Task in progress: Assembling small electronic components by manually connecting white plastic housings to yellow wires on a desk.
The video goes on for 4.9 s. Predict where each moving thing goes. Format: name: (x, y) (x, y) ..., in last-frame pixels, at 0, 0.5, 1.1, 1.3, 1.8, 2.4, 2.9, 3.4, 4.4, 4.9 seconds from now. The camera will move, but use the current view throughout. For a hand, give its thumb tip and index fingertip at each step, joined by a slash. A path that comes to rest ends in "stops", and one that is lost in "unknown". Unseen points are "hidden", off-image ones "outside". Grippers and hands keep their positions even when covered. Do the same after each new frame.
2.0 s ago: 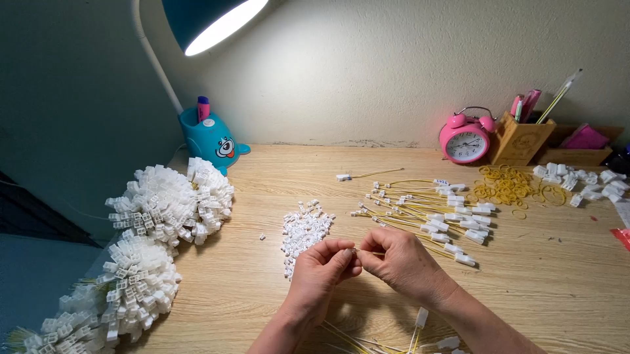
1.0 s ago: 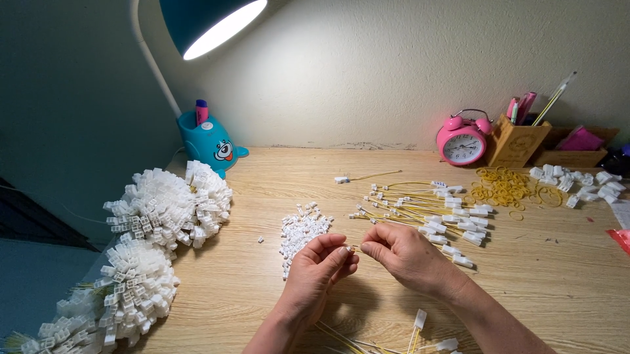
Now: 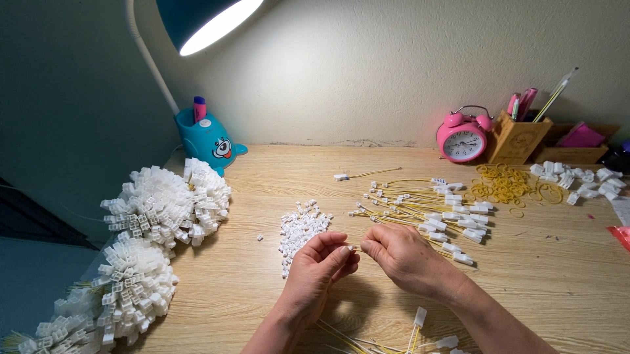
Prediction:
left hand: (348, 251)/(344, 240) (348, 251)/(344, 240) (351, 253)/(347, 241) (351, 256)/(349, 242) (352, 256)/(350, 241) (348, 252)/(346, 240) (350, 255)/(347, 240) (342, 244)/(345, 235) (351, 249)/(353, 257) (346, 245)/(348, 253)
right hand: (362, 243)/(372, 255) (363, 244)/(378, 258) (361, 247)/(376, 257) (359, 249)/(373, 258) (357, 250)/(374, 258) (356, 253)/(360, 263) (360, 253)/(364, 263) (356, 250)/(361, 257) (358, 252)/(366, 265) (356, 252)/(362, 261)

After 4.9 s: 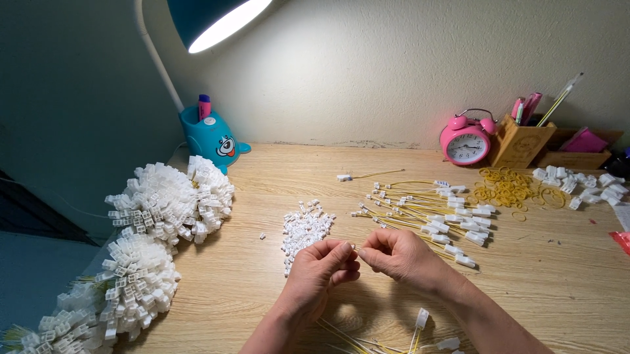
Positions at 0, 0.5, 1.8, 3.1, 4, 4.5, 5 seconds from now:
yellow wire pair with white plug: (357, 250) (360, 250) (408, 224) hidden hidden hidden hidden
yellow wire pair with white plug: hidden hidden hidden (403, 249) (358, 261) (357, 256) (358, 255)
left hand: (349, 245)/(351, 253) (352, 247)/(356, 256) (332, 235)/(329, 228) (363, 253)/(367, 255) (356, 260)/(358, 252) (323, 245)/(323, 235) (332, 245)/(324, 255)
right hand: (359, 252)/(365, 261) (362, 252)/(366, 262) (419, 222)/(416, 219) (439, 245)/(430, 233) (358, 261)/(355, 271) (362, 257)/(367, 265) (363, 255)/(369, 264)

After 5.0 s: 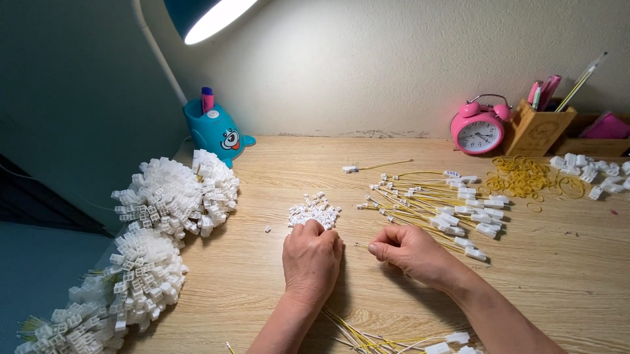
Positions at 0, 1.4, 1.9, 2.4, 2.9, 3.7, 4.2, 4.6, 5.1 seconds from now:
left hand: (338, 237)/(330, 246) (369, 252)/(368, 252) (368, 250)/(369, 251) (370, 250)/(369, 251) (372, 248)/(370, 254) (376, 246)/(367, 252) (370, 245)/(368, 249) (371, 247)/(369, 246) (368, 249)/(366, 244)

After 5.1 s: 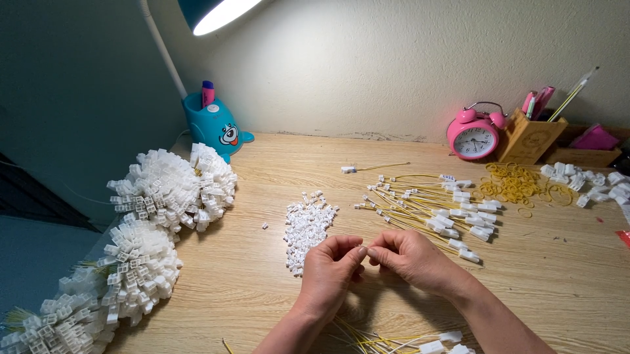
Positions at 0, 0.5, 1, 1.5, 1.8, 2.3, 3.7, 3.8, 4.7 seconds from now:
left hand: (365, 248)/(363, 243) (358, 242)/(352, 236) (348, 237)/(353, 232) (348, 238)/(352, 229) (348, 236)/(348, 230) (350, 237)/(350, 231) (352, 240)/(346, 232) stops
right hand: (367, 252)/(368, 261) (370, 246)/(373, 256) (369, 244)/(372, 253) (369, 247)/(371, 255) (368, 248)/(372, 257) (370, 249)/(373, 258) (374, 253)/(382, 263) stops

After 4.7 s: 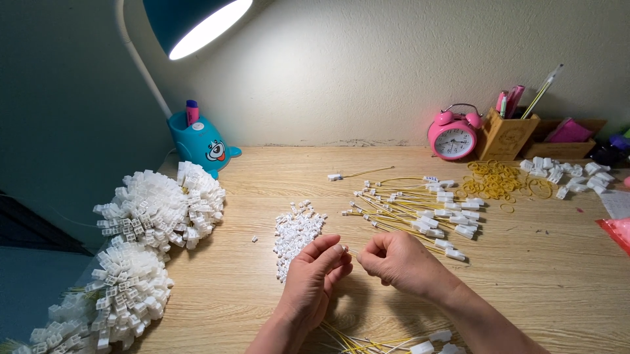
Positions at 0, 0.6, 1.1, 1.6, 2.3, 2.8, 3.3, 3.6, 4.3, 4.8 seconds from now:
right hand: (362, 260)/(369, 269) (359, 262)/(369, 271) (356, 259)/(371, 269) (354, 258)/(368, 270) (361, 263)/(371, 271) (347, 257)/(366, 270) (348, 259)/(365, 270) stops

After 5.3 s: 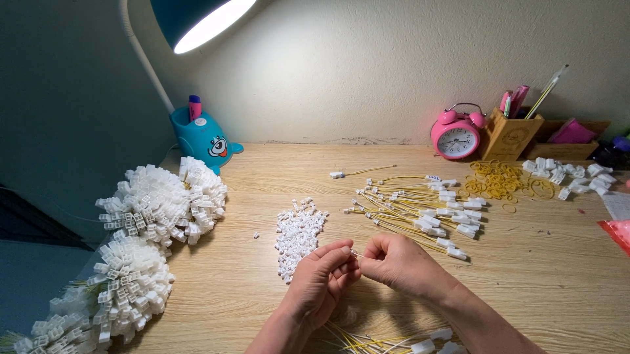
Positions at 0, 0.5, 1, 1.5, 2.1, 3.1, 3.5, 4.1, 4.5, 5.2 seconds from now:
yellow wire pair with white plug: (359, 257) (358, 254) (357, 252) (359, 254) (359, 252) (396, 239) (396, 239) hidden hidden hidden
yellow wire pair with white plug: hidden hidden hidden hidden hidden outside (365, 307) (386, 266) (386, 262) (352, 253)
left hand: (350, 251)/(350, 244) (346, 248)/(348, 242) (348, 247)/(348, 241) (351, 248)/(351, 245) (343, 242)/(343, 239) (361, 258)/(362, 244) (342, 241)/(355, 237) (365, 269)/(370, 282) (350, 262)/(344, 271) (343, 257)/(343, 257)
right hand: (360, 267)/(369, 269) (360, 261)/(366, 266) (362, 257)/(368, 263) (362, 257)/(366, 264) (364, 256)/(374, 266) outside (415, 317)/(423, 318) (405, 270)/(414, 270) (423, 266)/(424, 262) (361, 256)/(366, 264)

